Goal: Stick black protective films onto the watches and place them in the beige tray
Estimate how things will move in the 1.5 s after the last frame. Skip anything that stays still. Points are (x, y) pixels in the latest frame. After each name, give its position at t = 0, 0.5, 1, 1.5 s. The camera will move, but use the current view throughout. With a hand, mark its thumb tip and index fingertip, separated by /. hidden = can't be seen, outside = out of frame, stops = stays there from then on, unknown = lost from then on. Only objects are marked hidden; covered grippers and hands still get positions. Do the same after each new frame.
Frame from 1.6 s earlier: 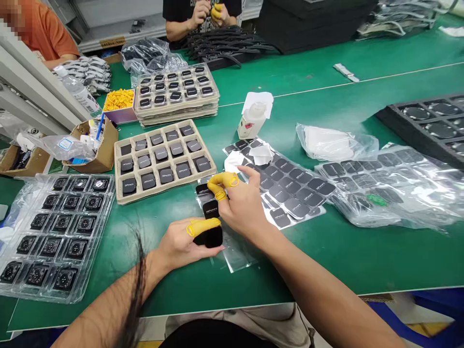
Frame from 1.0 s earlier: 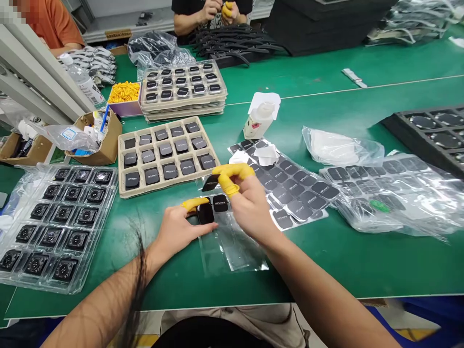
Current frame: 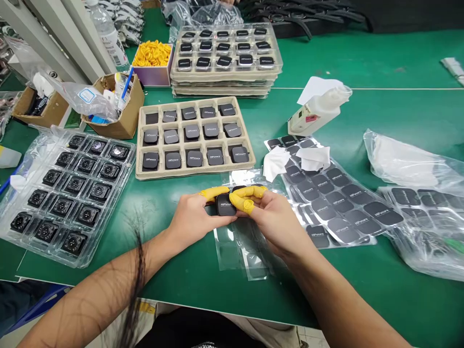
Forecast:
right hand: (227, 201)/(231, 197) (229, 199)/(231, 196) (228, 198)/(231, 196) (227, 203)/(235, 183)

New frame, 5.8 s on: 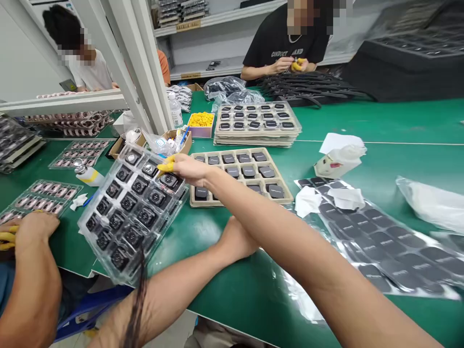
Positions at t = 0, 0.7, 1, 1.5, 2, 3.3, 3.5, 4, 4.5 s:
clear plastic tray of watches: (133, 211) (239, 175) (233, 174) stops
black square smartwatch: (170, 181) (283, 189) (278, 188) (283, 188) (269, 232) (269, 225) (267, 228) (269, 225) (268, 219)
black square smartwatch: (158, 198) (260, 190) stops
black square smartwatch: (146, 217) (239, 192) stops
small white wiping cloth: (307, 201) (307, 201) (307, 201) (307, 201) (307, 201) (277, 221) (278, 220) (315, 211) (315, 211)
clear film backing sheet: hidden (303, 278) (303, 278) (303, 278) (303, 278) (303, 278) (303, 278) (324, 274) (306, 276)
black protective film: hidden (302, 235) (302, 235) (302, 235) hidden hidden hidden (306, 219) (398, 227)
left hand: (258, 223)/(256, 217) (267, 236)/(276, 229) (268, 234)/(277, 229) (275, 234)/(275, 223) (283, 248)/(275, 221) (280, 242)/(271, 219) (280, 242)/(273, 220) (276, 234)/(264, 225) (279, 232)/(266, 210)
right hand: (156, 168)/(162, 173) (279, 170)/(284, 175) (282, 176)/(283, 172) (282, 199)/(284, 195) (276, 231)/(271, 227) (281, 221)/(278, 222) (282, 217)/(279, 218) (317, 216)/(311, 208) (381, 214)/(364, 215)

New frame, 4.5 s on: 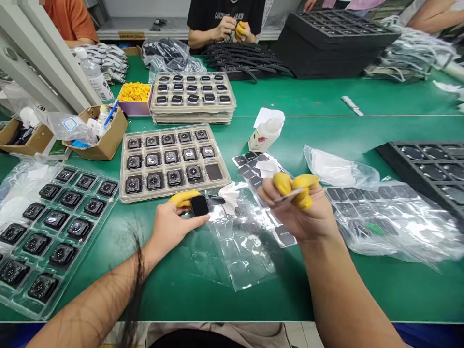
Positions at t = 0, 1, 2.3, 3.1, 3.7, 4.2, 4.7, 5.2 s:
black square smartwatch: (199, 205) (206, 214) (206, 168) (213, 171) stops
black square smartwatch: (194, 173) (194, 173) (194, 173) (206, 213) (212, 222) (208, 214) (208, 217) (203, 208)
small white wiping cloth: (231, 197) (231, 197) (231, 197) (231, 197) (241, 193) (230, 204) (244, 182) (244, 182)
clear film backing sheet: (243, 249) (243, 249) (243, 249) (243, 249) (243, 249) (243, 249) (245, 254) (226, 253)
black protective film: (288, 197) (207, 214) (207, 168) (213, 170) stops
left hand: (208, 217)/(198, 196) (210, 226)/(207, 203) (212, 225)/(206, 205) (210, 226)/(207, 205) (213, 236)/(212, 215) (210, 229)/(210, 207) (210, 225)/(209, 208) (211, 221)/(202, 199)
right hand: (273, 191)/(265, 191) (208, 209)/(212, 206) (190, 174)/(196, 167) (219, 208)/(221, 210) (232, 194)/(230, 194) (221, 202)/(216, 199) (225, 207)/(224, 196) (226, 200)/(226, 198)

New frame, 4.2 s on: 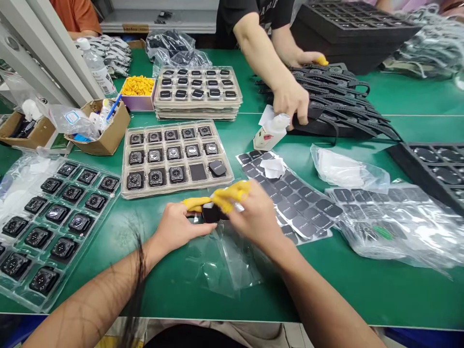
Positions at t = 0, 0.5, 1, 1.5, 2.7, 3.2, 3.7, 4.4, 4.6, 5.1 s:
small white wiping cloth: (233, 204) (249, 181) stops
clear film backing sheet: (241, 254) (247, 253) (226, 260) stops
black protective film: (223, 207) (227, 208) (227, 205) (216, 214) (216, 215) (215, 213) (213, 214) (212, 214) (212, 215) (215, 218)
left hand: (213, 228)/(213, 206) (213, 224)/(213, 207) (214, 221)/(206, 198) (212, 226)/(213, 204) (212, 227)/(213, 206) (211, 225)/(213, 204) (211, 226)/(214, 203) (212, 226)/(214, 204) (212, 226)/(214, 204) (215, 230)/(216, 209)
right hand: (225, 201)/(220, 199) (229, 206)/(228, 195) (230, 199)/(230, 198) (220, 211)/(224, 204) (215, 211)/(221, 197) (219, 210)/(223, 207) (216, 214)/(220, 209) (215, 214)/(220, 211) (215, 213)/(220, 210) (212, 204)/(213, 198)

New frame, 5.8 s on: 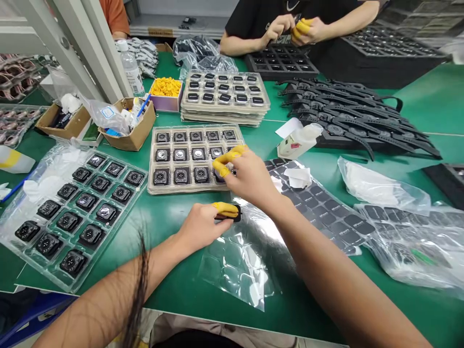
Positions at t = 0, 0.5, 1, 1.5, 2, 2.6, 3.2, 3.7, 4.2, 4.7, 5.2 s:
black square smartwatch: (202, 175) (203, 174) (229, 211) (241, 234) (216, 221) (228, 211) (241, 234) (243, 236) (232, 219) stops
small white wiping cloth: (275, 186) (275, 186) (275, 186) (274, 186) (220, 219) (259, 191) (277, 179) stops
black protective film: (235, 213) (235, 213) (235, 213) (235, 213) (235, 213) (235, 213) (235, 213) (244, 210) (237, 220) (233, 222) (232, 221)
left hand: (229, 221)/(239, 213) (238, 223)/(234, 212) (237, 222)/(231, 203) (252, 257)/(245, 220) (237, 234)/(234, 209) (237, 226)/(231, 203) (249, 247)/(255, 225) (250, 248)/(256, 228) (240, 233)/(234, 208) stops
right hand: (215, 168)/(213, 165) (206, 183)/(208, 179) (233, 205)/(228, 205) (272, 197)/(271, 187) (242, 221)/(234, 217) (258, 198)/(257, 188) (265, 202)/(263, 201) (256, 208)/(255, 204) (252, 219)/(249, 212) (242, 219)/(241, 214) (240, 218)/(238, 214)

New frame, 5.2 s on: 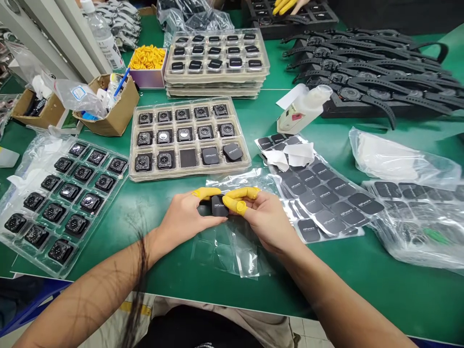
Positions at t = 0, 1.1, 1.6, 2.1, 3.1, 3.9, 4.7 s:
black square smartwatch: (219, 206) (188, 158) (184, 159) stops
sheet of black protective films: hidden hidden hidden hidden (388, 190) (380, 161) (410, 141)
black protective film: (220, 206) (188, 158) (184, 159) stops
left hand: (224, 219)/(220, 193) (233, 255)/(225, 225) outside unknown
right hand: (223, 202)/(224, 198) (181, 153)/(186, 151) (150, 230)/(151, 218) (154, 241)/(149, 231) (351, 169)/(355, 155) (451, 167)/(438, 158) outside/(455, 148)

